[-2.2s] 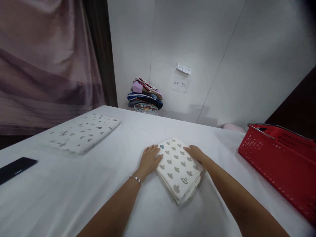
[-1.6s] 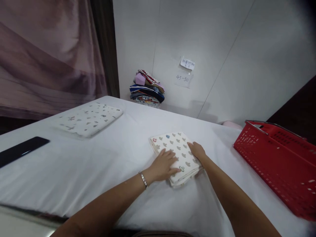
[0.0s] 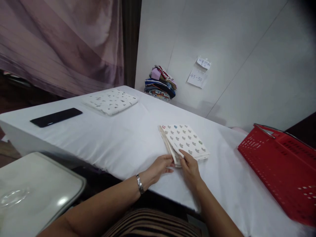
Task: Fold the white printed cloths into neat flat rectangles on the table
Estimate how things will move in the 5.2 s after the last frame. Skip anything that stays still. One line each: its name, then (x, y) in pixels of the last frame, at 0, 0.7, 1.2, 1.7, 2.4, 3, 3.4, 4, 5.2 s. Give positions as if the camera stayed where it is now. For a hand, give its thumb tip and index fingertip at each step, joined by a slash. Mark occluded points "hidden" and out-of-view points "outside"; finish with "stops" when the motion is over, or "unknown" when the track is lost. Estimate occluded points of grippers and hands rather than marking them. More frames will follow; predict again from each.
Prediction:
white cloth with gray apple print: (184, 143) (184, 143) (184, 142) (184, 142) (185, 143) (180, 142) (180, 142) (180, 142) (178, 142)
left hand: (175, 163)/(178, 159) (177, 163)/(176, 160) (180, 161)/(177, 164) (179, 165)/(178, 166) (173, 142)/(176, 137) (173, 142)/(175, 138) (176, 142)/(178, 139) (176, 148)/(180, 144) (172, 129)/(168, 123)
right hand: (181, 158)/(179, 151) (181, 161)/(178, 153) (187, 156)/(183, 150) (182, 167)/(180, 154) (184, 165)/(178, 158) (189, 154)/(187, 143) (188, 146)/(188, 141) (176, 128)/(178, 123) (180, 125)/(183, 121)

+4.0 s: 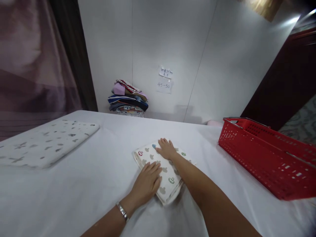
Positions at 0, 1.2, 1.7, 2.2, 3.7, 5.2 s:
white cloth with gray apple print: (163, 169) (161, 167) (161, 164) stops
left hand: (160, 179)/(164, 170) (151, 152)/(145, 145) unknown
right hand: (156, 148)/(158, 141) (160, 143)/(162, 137) unknown

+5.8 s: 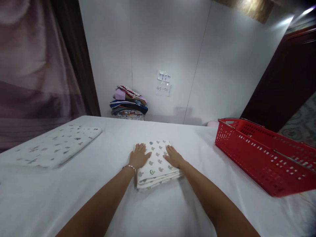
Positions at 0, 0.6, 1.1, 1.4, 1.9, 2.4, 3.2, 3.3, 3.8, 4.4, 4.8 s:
white cloth with gray apple print: (157, 163) (158, 162) (166, 159) (169, 157) (165, 157) stops
left hand: (149, 152)/(144, 146) (142, 150)/(135, 147) (145, 151)/(140, 147) (154, 154)/(154, 148) (163, 160)/(162, 157) (181, 171)/(178, 169) (179, 168)/(179, 169) (179, 168)/(179, 169) (181, 170)/(180, 172) (180, 169)/(180, 169) (179, 170)/(181, 168)
right hand: (163, 156)/(166, 147) (177, 163)/(181, 154) unknown

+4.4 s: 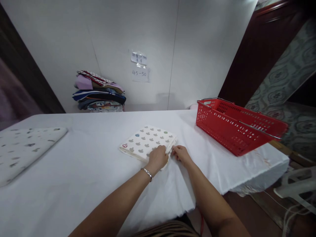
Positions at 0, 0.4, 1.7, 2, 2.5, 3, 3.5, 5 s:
left hand: (164, 154)/(165, 153) (164, 154)/(166, 152) (167, 147)/(168, 147) (169, 146)/(169, 145) (170, 150)/(170, 150) (168, 152)/(170, 151) (168, 154)/(170, 153) (132, 140)/(131, 139)
right hand: (173, 146)/(173, 151) (172, 148)/(173, 151) (171, 148)/(172, 151) (171, 148)/(173, 151) (171, 149)/(173, 151) (173, 144)/(174, 147) (175, 136)/(176, 138) (154, 170)/(151, 156)

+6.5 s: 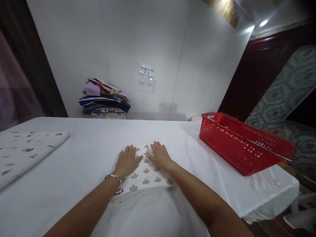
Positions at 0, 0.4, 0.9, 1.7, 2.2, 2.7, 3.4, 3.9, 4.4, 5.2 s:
white cloth with gray apple print: (144, 170) (144, 170) (144, 170) (144, 170) (144, 170) (146, 169) (145, 169) (178, 135) (155, 162) (156, 164)
left hand: (140, 156)/(137, 148) (141, 155)/(136, 148) (139, 154)/(133, 147) (137, 174)/(133, 162) (134, 170)/(130, 160) (130, 168)/(124, 161) (130, 169)/(124, 161) (137, 169)/(134, 163) (124, 165)/(139, 166) (122, 166)/(124, 157)
right hand: (147, 158)/(151, 147) (151, 155)/(155, 147) (151, 157)/(155, 147) (146, 184)/(149, 167) (165, 162)/(168, 153) unknown

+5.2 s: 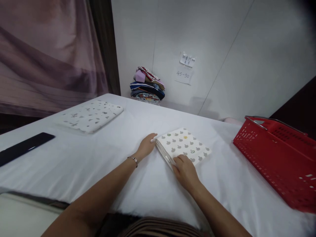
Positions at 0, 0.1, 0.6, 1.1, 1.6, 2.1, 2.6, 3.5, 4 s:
left hand: (154, 141)/(156, 135) (155, 142)/(160, 137) (155, 142)/(160, 140) (172, 148)/(174, 140) (172, 147)/(173, 140) (178, 148)/(175, 140) stops
right hand: (174, 165)/(173, 164) (176, 167)/(174, 165) (177, 169)/(172, 165) (175, 174)/(172, 169) (179, 155)/(182, 147) (183, 150)/(185, 143) (185, 140)/(189, 133) (177, 154)/(178, 144) (179, 156)/(181, 146)

